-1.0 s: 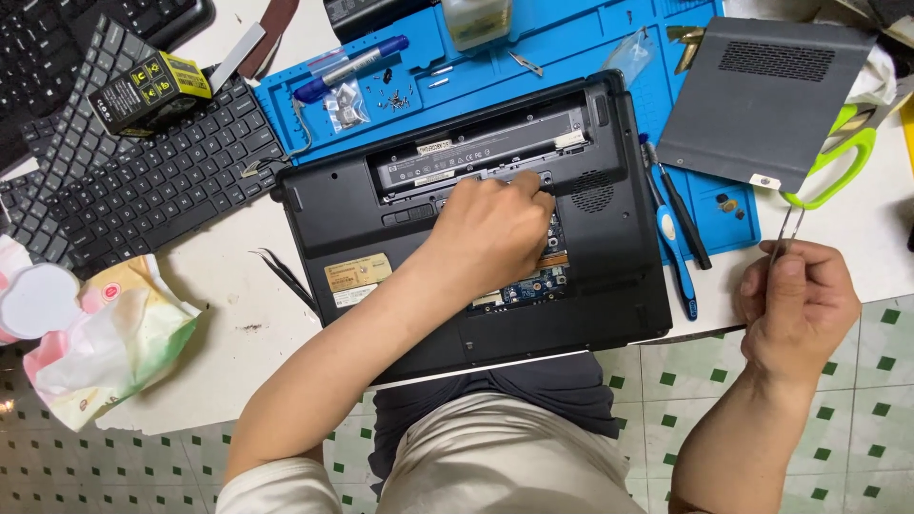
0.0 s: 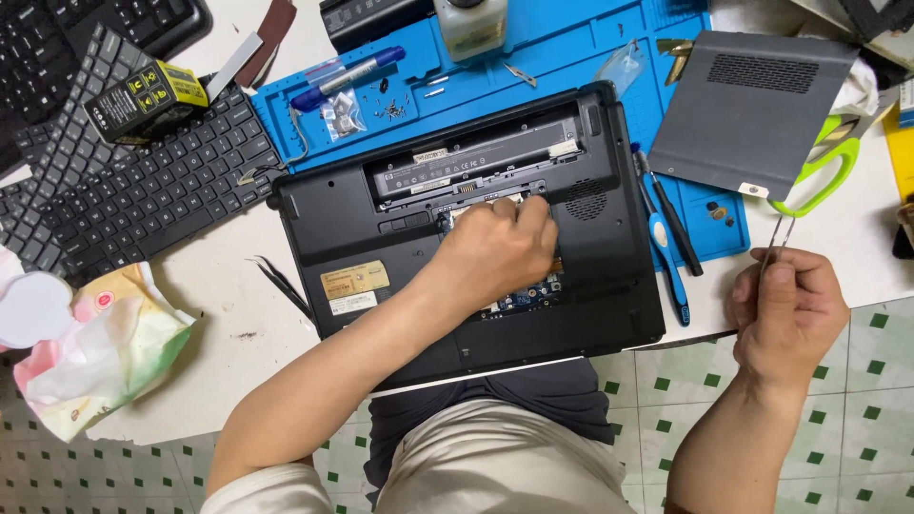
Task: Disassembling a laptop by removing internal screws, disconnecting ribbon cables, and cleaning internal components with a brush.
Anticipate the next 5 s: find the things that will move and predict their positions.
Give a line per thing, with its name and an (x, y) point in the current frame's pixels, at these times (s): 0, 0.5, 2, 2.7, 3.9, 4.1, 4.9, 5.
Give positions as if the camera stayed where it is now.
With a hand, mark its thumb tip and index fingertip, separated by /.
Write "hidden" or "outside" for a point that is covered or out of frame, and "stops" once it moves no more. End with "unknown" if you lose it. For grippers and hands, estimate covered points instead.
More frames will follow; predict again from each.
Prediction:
silver curved-tip tweezers: (770, 258) (768, 258) (767, 255) (769, 253) (654, 323) (647, 330) (701, 198) (700, 192)
left hand: (522, 224)/(522, 247) (528, 217)/(514, 236) (537, 218)/(515, 224) (532, 232)/(524, 225) (532, 232)/(534, 220) (528, 232)/(533, 223) (411, 319)/(410, 298) (396, 325)/(395, 309)
right hand: (778, 264)/(763, 261) (780, 265)/(763, 263) (777, 263)/(763, 260) (778, 261)/(764, 260) (598, 350)/(644, 305) (596, 346)/(636, 311) (701, 217)/(707, 174) (703, 214)/(705, 170)

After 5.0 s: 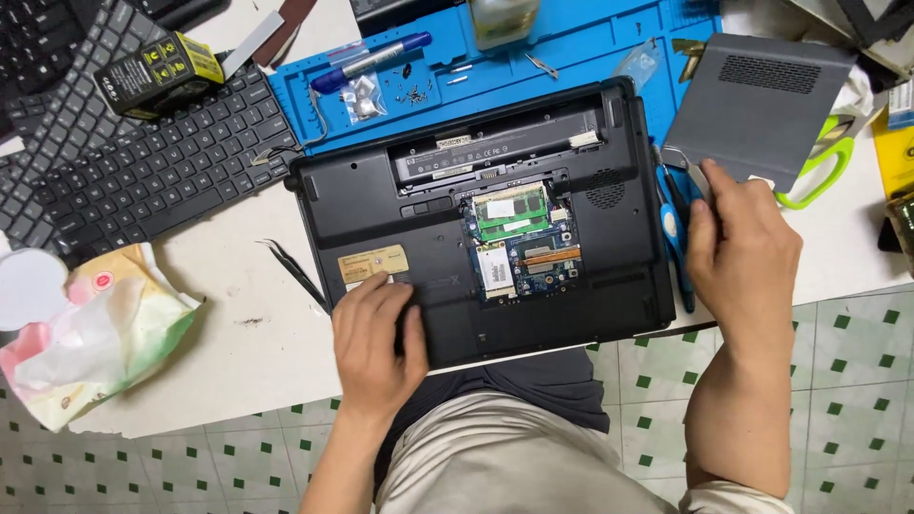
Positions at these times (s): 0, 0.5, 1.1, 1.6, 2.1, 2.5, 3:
silver curved-tip tweezers: (701, 186) (679, 193) (690, 205) stops
left hand: (411, 308)/(410, 292) (405, 304)/(411, 292) (411, 301)/(412, 290) (533, 231)/(541, 193) (542, 221)/(559, 177) (540, 223)/(574, 173) (549, 221)/(566, 179)
right hand: (704, 206)/(707, 164) (679, 198)/(688, 166) (580, 233)/(571, 167) (586, 210)/(582, 162) (586, 209)/(578, 169) (585, 208)/(584, 165) (582, 209)/(574, 171)

